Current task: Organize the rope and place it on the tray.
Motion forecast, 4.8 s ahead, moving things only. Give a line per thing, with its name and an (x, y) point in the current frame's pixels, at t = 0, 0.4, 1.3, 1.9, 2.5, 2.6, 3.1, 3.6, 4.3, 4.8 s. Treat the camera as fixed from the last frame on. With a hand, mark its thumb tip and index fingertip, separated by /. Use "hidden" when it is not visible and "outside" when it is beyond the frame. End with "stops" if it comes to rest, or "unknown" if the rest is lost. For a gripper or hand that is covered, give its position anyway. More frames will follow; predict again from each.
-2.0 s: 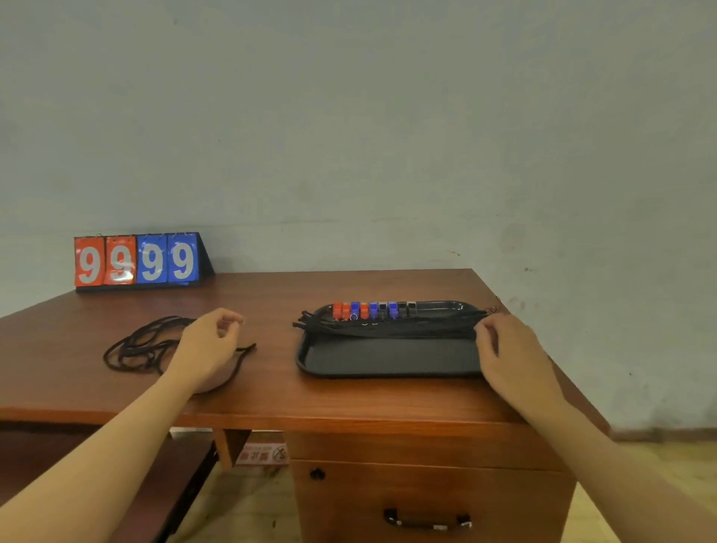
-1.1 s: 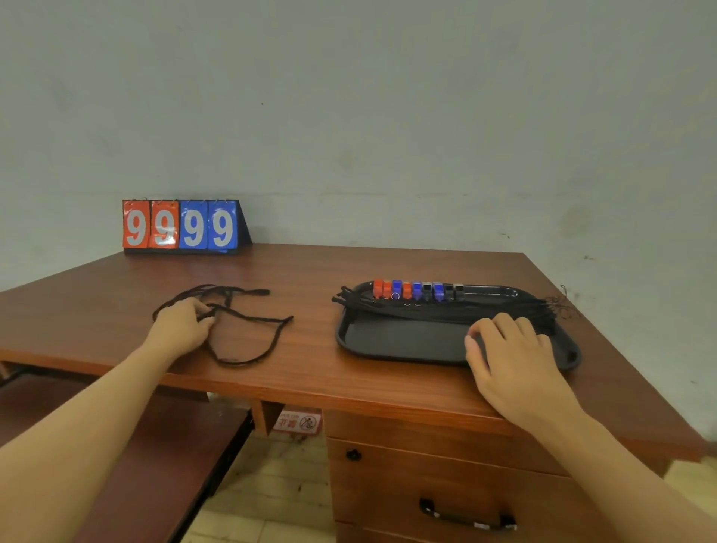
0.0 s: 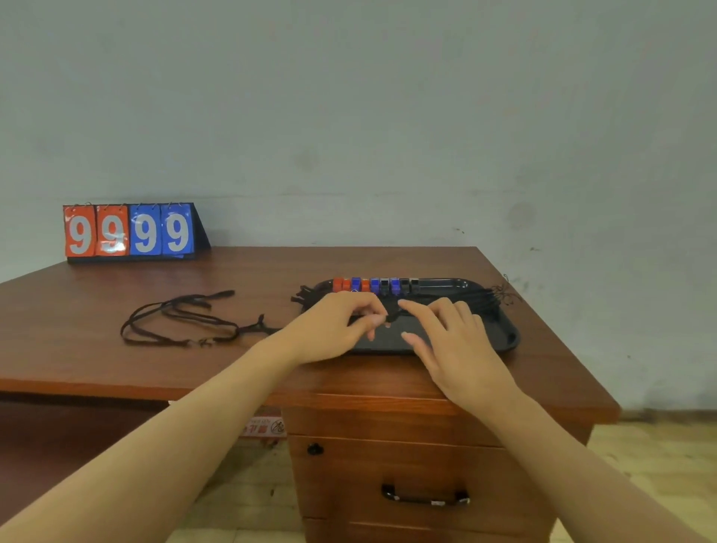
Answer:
black lanyard rope: (272, 330) (292, 330) (386, 308) (389, 312) (391, 311) (391, 312) (392, 311) (381, 312) (385, 313) (377, 326)
left hand: (380, 318)/(389, 322) (389, 328)/(395, 329) (287, 301)/(287, 310) (285, 302)/(286, 300) (279, 298)/(273, 290) (278, 297)/(274, 287) (278, 299)/(275, 294) (245, 309)/(252, 304) (272, 302)/(259, 292) (255, 288)/(252, 325)
right hand: (409, 335)/(406, 304) (418, 332)/(419, 329) (496, 304)/(494, 307) (503, 308)/(504, 311) (505, 308)/(506, 313) (506, 308)/(507, 313) (510, 307)/(511, 314) (509, 307)/(510, 313) (505, 307)/(505, 314) (514, 307)/(515, 313)

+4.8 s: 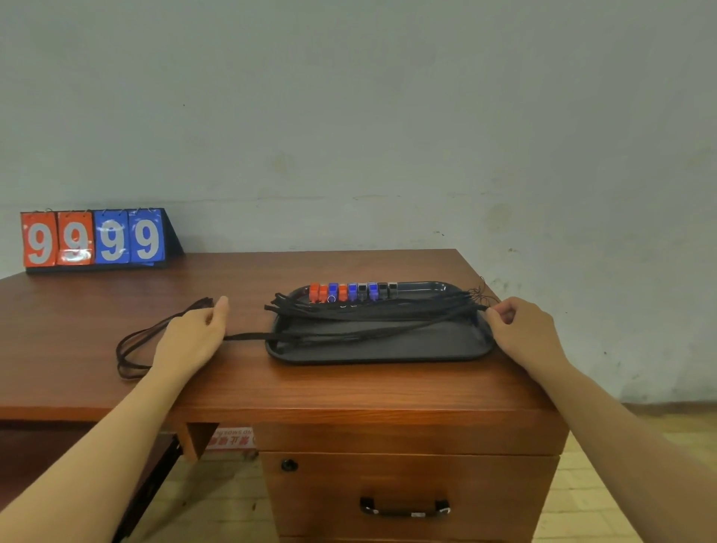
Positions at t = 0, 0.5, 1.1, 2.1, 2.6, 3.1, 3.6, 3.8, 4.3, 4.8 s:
black lanyard rope: (353, 334) (354, 332) (386, 327) (375, 318) (373, 320) hidden hidden hidden hidden hidden
black lanyard rope: (134, 348) (134, 348) (134, 348) (134, 348) (148, 343) (279, 363) (293, 366) (338, 349) (382, 317) (379, 314)
left hand: (225, 298)/(222, 336) (218, 317)/(212, 320) (304, 325)/(299, 325) (265, 309)/(263, 299) (248, 304)/(245, 302) (407, 334)/(412, 330) (420, 335)/(419, 323) (368, 318)/(374, 322) (263, 312)/(269, 312) (277, 314)/(272, 317)
right hand: (491, 310)/(492, 316) (487, 311)/(489, 316) (486, 306)/(486, 312) (485, 309)/(486, 300) (457, 326)/(457, 311) (431, 341)/(427, 317) (435, 345)/(430, 342) (451, 333)/(448, 335) (490, 305)/(485, 310) (488, 304)/(486, 302)

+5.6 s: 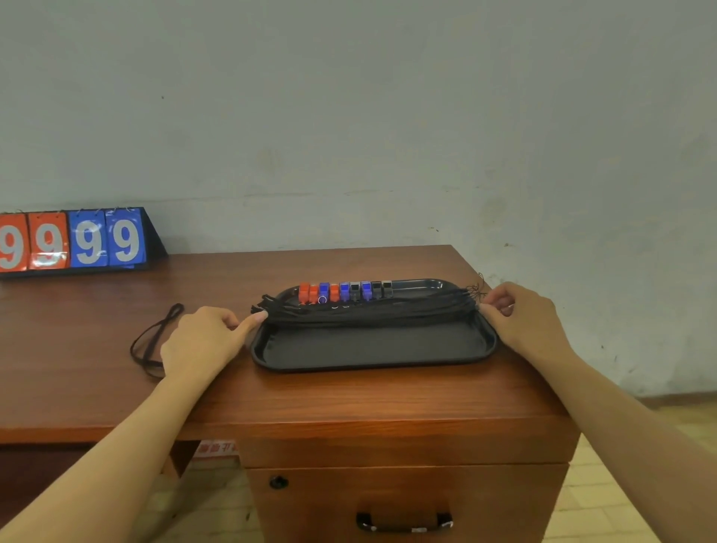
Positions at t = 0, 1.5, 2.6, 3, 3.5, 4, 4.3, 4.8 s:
black lanyard rope: (151, 341) (151, 341) (162, 386) (166, 390) (355, 323) (367, 321) stops
left hand: (264, 310)/(238, 337) (245, 310)/(242, 305) (291, 274)/(297, 325) (308, 297)/(319, 319) (247, 321)/(252, 319) (254, 320)/(253, 321) (247, 317)/(255, 313) (253, 321)/(253, 323)
right hand: (480, 304)/(485, 305) (493, 302)/(489, 300) (308, 336)/(310, 321) (326, 343)/(330, 357) (477, 300)/(479, 313) (487, 298)/(492, 302) (495, 300)/(501, 305) (497, 303)/(502, 308)

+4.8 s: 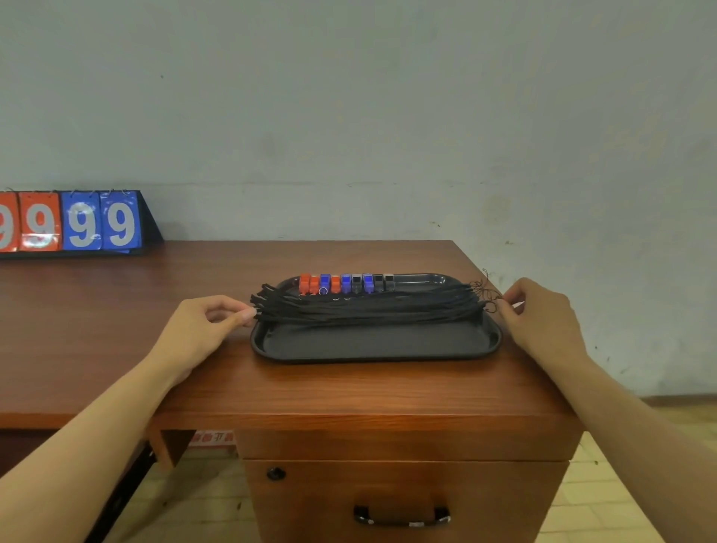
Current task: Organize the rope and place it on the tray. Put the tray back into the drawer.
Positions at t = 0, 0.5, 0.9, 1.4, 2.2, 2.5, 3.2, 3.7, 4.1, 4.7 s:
black plastic tray: (375, 320) (375, 320) (376, 319) (349, 325) outside outside outside outside outside outside
wooden pull-out drawer: (50, 487) (50, 487) (50, 487) (50, 487) (50, 487) (50, 487) (50, 487) (50, 487) (50, 487) outside
left hand: (253, 310)/(253, 312) (256, 303)/(248, 306) (272, 307)/(251, 342) (225, 329)/(208, 357) outside outside outside outside outside outside
right hand: (501, 300)/(506, 305) (508, 299)/(504, 293) (497, 307)/(516, 336) (467, 329)/(485, 348) outside outside outside outside outside outside

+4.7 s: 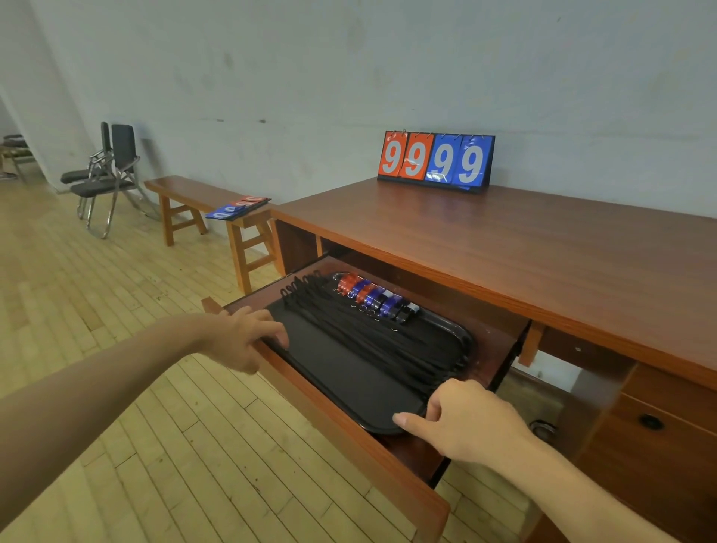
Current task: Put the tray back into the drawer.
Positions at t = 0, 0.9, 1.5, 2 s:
black plastic tray: (364, 348) (396, 310) (444, 296) hidden
wooden pull-out drawer: (353, 386) (383, 338) (431, 310) (423, 301)
left hand: (259, 368)/(285, 350) (340, 335)/(366, 255) (403, 313)/(414, 241) (406, 297)/(413, 246)
right hand: (393, 409)/(434, 436) (414, 392)/(429, 325) (480, 336)/(502, 260) (498, 352)/(506, 279)

